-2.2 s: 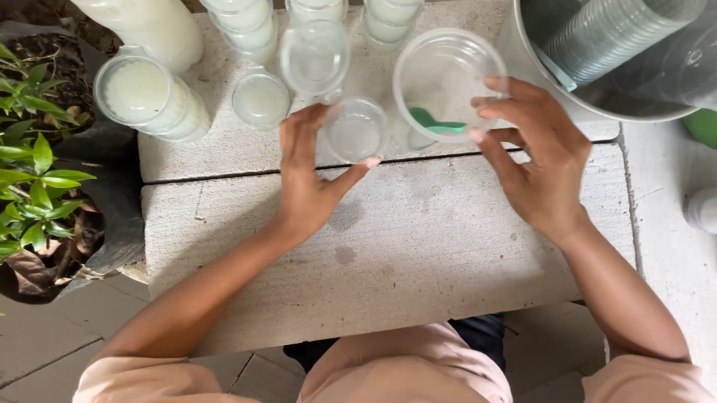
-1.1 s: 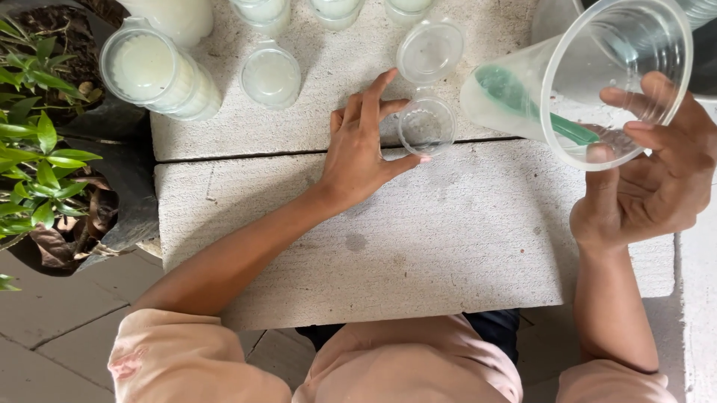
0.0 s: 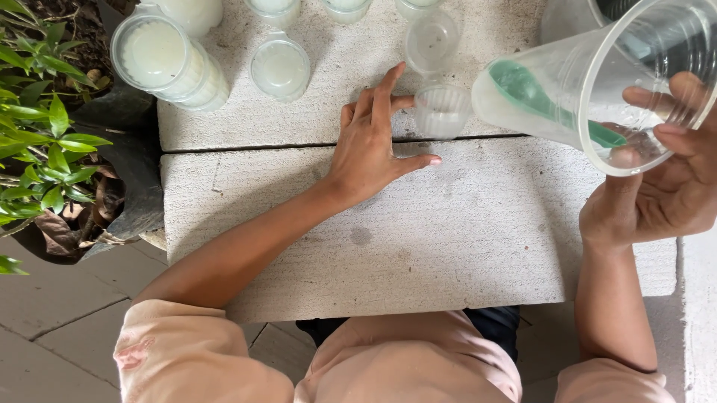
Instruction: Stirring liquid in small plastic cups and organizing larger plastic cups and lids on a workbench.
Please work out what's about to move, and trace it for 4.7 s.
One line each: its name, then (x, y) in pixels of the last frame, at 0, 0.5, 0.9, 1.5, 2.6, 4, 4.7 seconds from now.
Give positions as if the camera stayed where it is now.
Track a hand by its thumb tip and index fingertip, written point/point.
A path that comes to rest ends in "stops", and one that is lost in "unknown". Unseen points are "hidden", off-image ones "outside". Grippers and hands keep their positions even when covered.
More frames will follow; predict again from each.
large clear plastic cup: (600, 92) (610, 92) (500, 138) (411, 143) (421, 139) (366, 75) (405, 76)
green plastic spoon: (557, 107) (565, 107) (469, 157) (384, 141) (419, 136) (558, 87) (491, 85)
left hand: (444, 165)/(395, 68) (441, 161)/(392, 68) (436, 203)/(388, 84) (377, 151)/(331, 101) (374, 152)/(343, 106) (366, 143)/(305, 80) (418, 154)/(377, 84)
right hand: (636, 141)/(664, 129) (648, 143)/(669, 134) (559, 178)/(582, 166) (440, 148)/(434, 140) (486, 112)/(486, 117) (654, 84)/(657, 90) (556, 78)/(550, 96)

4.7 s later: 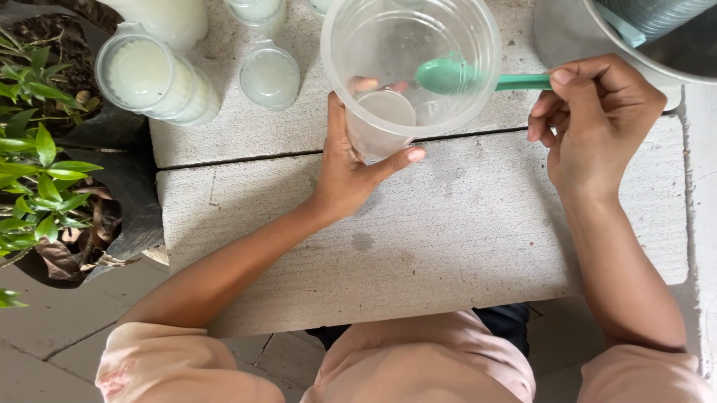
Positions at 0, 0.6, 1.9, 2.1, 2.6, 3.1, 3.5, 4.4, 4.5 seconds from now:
large clear plastic cup: (401, 78) (433, 99) (432, 109) (432, 108) (431, 109) (433, 114) (461, 136) (487, 174) (488, 177)
green plastic spoon: (491, 81) (497, 118) (506, 129) (499, 135) (480, 141) (490, 138) (490, 136) (567, 199) (572, 203)
small clear cup with hinged lid: (439, 101) (452, 117) stops
left hand: (420, 157)/(373, 88) (423, 171)/(387, 96) (425, 171)/(392, 97) (425, 171)/(393, 99) (426, 171)/(391, 98) (424, 176)/(391, 100) (427, 198)/(407, 116) (426, 194)/(423, 126) (428, 195)/(424, 127)
right hand: (559, 70)/(553, 88) (563, 108)/(561, 119) (576, 132)/(565, 134) (560, 148)/(550, 151) (512, 186)/(518, 181) (533, 174)/(537, 166) (542, 158)/(546, 160) unknown

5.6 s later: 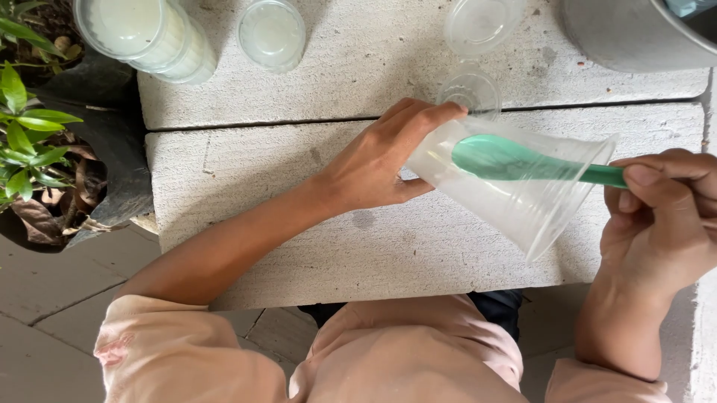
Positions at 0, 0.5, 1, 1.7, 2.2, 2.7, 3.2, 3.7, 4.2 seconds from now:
large clear plastic cup: (515, 182) (492, 193) (490, 199) (488, 200) (490, 201) (489, 203) (489, 203) (486, 206) (482, 164)
green plastic spoon: (543, 166) (597, 152) (651, 137) (540, 107) (536, 109) (531, 109) (515, 111) (546, 103) (554, 96)
left hand: (442, 173)/(457, 114) (432, 176)/(452, 119) (435, 176)/(454, 123) (432, 178)/(455, 129) (433, 177)/(455, 130) (429, 177)/(453, 130) (428, 178)/(454, 132) (430, 181)/(454, 134) (426, 163)/(422, 85)

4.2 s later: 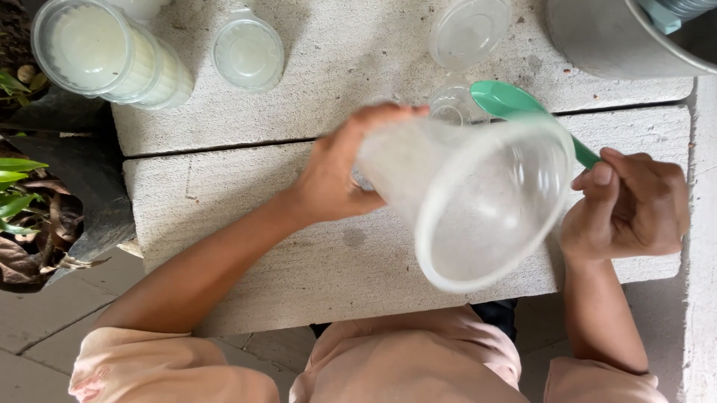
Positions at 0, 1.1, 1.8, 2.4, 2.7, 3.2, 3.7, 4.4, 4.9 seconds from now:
large clear plastic cup: (465, 188) (424, 119) (426, 118) (423, 114) (421, 109) (403, 86) (392, 72) stops
green plastic spoon: (536, 114) (432, 109) (455, 112) (460, 115) (482, 119) (604, 131) (541, 121) (522, 123) (519, 124)
left hand: (410, 185)/(400, 111) (340, 123)/(340, 62) (346, 123)/(345, 61) (343, 124)/(345, 60) (345, 125)/(341, 58) (359, 118)/(324, 43) (362, 114)/(313, 36) stops
right hand: (608, 170)/(610, 153) (515, 119)/(511, 125) (536, 103)/(539, 116) (545, 105)/(544, 120) (569, 103)/(571, 117) outside/(703, 155) (623, 110)/(620, 123) (603, 111)/(602, 121) (601, 124)/(601, 126)

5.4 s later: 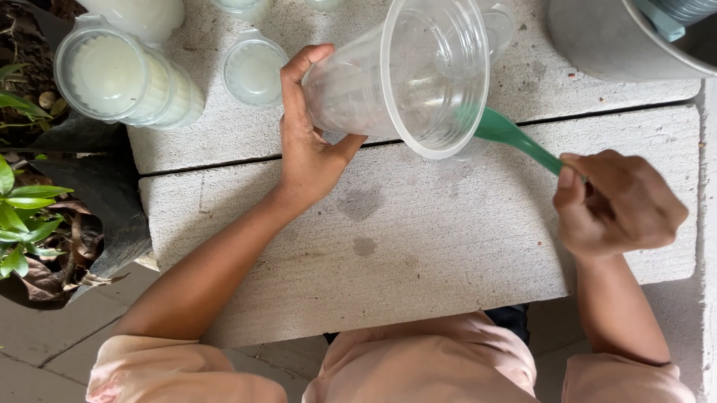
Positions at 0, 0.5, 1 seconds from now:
large clear plastic cup: (400, 78) (400, 80) (410, 93)
green plastic spoon: (513, 134) (520, 133) (565, 118)
right hand: (574, 170)/(573, 163) (585, 171)/(587, 155) (665, 130)/(649, 125)

